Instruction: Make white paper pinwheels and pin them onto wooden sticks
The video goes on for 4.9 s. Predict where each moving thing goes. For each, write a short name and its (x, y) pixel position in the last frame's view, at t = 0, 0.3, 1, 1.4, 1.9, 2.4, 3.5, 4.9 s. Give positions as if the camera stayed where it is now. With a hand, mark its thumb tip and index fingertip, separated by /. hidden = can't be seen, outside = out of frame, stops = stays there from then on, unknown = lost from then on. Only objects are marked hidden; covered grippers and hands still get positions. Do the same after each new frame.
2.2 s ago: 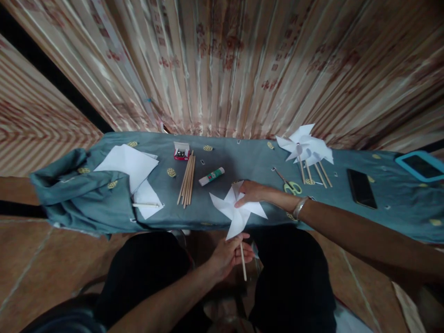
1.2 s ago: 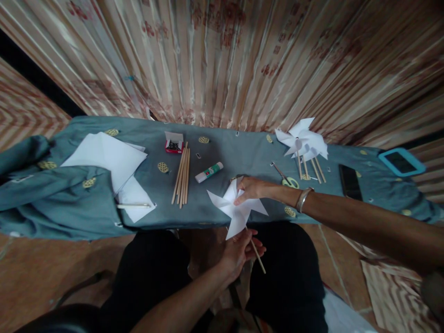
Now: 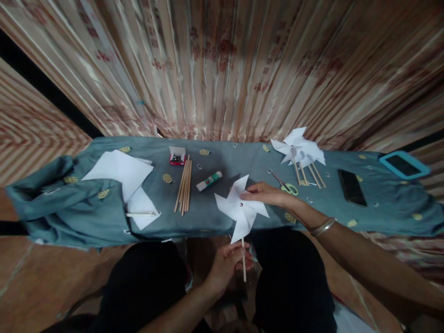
white paper pinwheel on a wooden stick: (241, 206) (241, 174) (246, 152) (243, 153) (240, 149) (239, 148) (249, 153) (243, 149)
left hand: (249, 245)/(251, 247) (252, 212)/(249, 213) (247, 185)/(246, 184) (246, 184)/(242, 180) (242, 181)/(239, 179) (241, 181)/(239, 178) (246, 186)/(243, 183) (244, 182)/(242, 179)
right hand: (239, 198)/(244, 204) (272, 154)/(255, 168) (270, 149)/(261, 149) (262, 156)/(259, 161) (257, 158)/(256, 165) (254, 160)/(252, 167) (272, 152)/(268, 156) (244, 169)/(242, 176)

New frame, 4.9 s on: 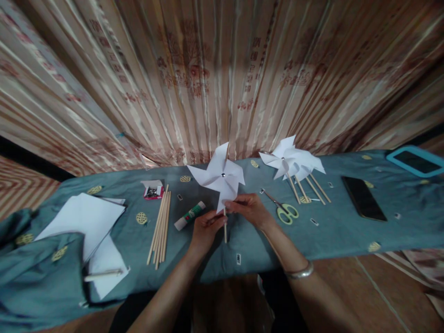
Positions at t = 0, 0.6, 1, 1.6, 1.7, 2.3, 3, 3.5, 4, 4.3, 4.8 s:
right hand: (224, 204)/(225, 210) (250, 184)/(252, 182) (246, 186)/(250, 190) (239, 193)/(241, 199) (238, 195)/(239, 199) (236, 198)/(236, 201) (246, 183)/(238, 193) (243, 189)/(238, 190) (240, 190)/(235, 190) (236, 191)/(233, 194) (240, 191)/(238, 205)

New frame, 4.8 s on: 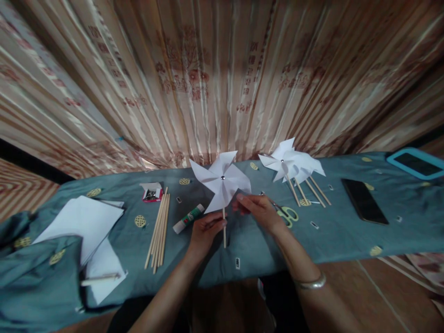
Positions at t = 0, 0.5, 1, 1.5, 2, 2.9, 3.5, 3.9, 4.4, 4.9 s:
white paper pinwheel on a wooden stick: (223, 179) (231, 185) (226, 184) (223, 181) (222, 181) (234, 187) (232, 185) (232, 185) (230, 184) (228, 183)
left hand: (229, 221)/(227, 215) (231, 229)/(230, 221) (229, 226)/(227, 219) (228, 224)/(227, 217) (228, 223)/(228, 216) (230, 230)/(230, 223) (230, 228)/(229, 221) stops
right hand: (238, 194)/(237, 208) (255, 183)/(251, 184) (246, 188)/(246, 192) (239, 192)/(239, 195) (232, 198)/(231, 199) (255, 183)/(255, 184) (251, 187)/(248, 190) (250, 189)/(248, 190) (245, 190)/(243, 192) (238, 193)/(239, 198)

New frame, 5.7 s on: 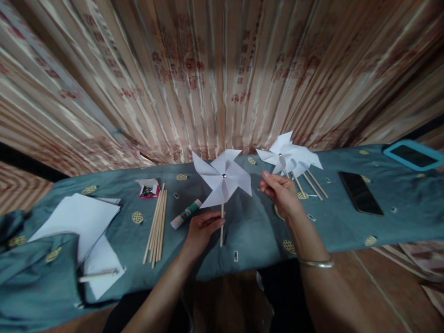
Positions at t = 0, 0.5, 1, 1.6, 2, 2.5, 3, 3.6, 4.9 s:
white paper pinwheel on a wooden stick: (223, 178) (232, 182) (226, 179) (224, 178) (222, 178) (222, 178) (222, 178) (233, 170) (274, 157)
right hand: (262, 172)/(261, 186) (252, 176)/(251, 179) (246, 180)/(247, 186) (240, 184)/(241, 188) (236, 187)/(236, 192) (229, 190)/(230, 199) (223, 194)/(225, 205) (235, 197)/(235, 201) (279, 177)/(282, 179)

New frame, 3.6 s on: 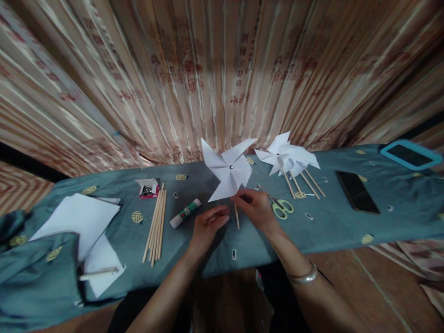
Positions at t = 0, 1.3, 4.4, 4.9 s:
white paper pinwheel on a wooden stick: (230, 169) (271, 157) (242, 171) (242, 171)
left hand: (231, 217)/(228, 208) (227, 220)/(223, 213) (244, 277)/(250, 262) (237, 282)/(242, 287)
right hand: (233, 196)/(233, 200) (277, 176)/(280, 178) (109, 229)/(106, 223) (104, 227)/(111, 230)

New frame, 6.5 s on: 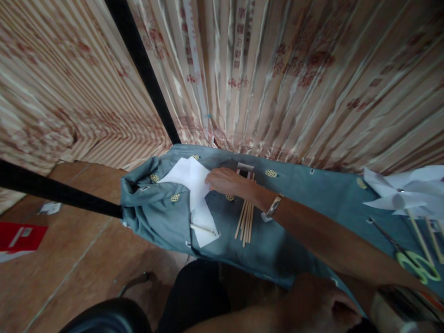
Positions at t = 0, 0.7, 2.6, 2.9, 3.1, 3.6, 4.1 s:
square sheet of white paper: (190, 177) (190, 177) (192, 175) (192, 176) (193, 175) (237, 164) (360, 219)
right hand: (210, 188)/(209, 186) (208, 187)/(209, 187) (212, 174)/(214, 182) (209, 174)/(211, 181) (210, 175)/(212, 180) (264, 160)/(270, 170) (389, 225)/(390, 233)

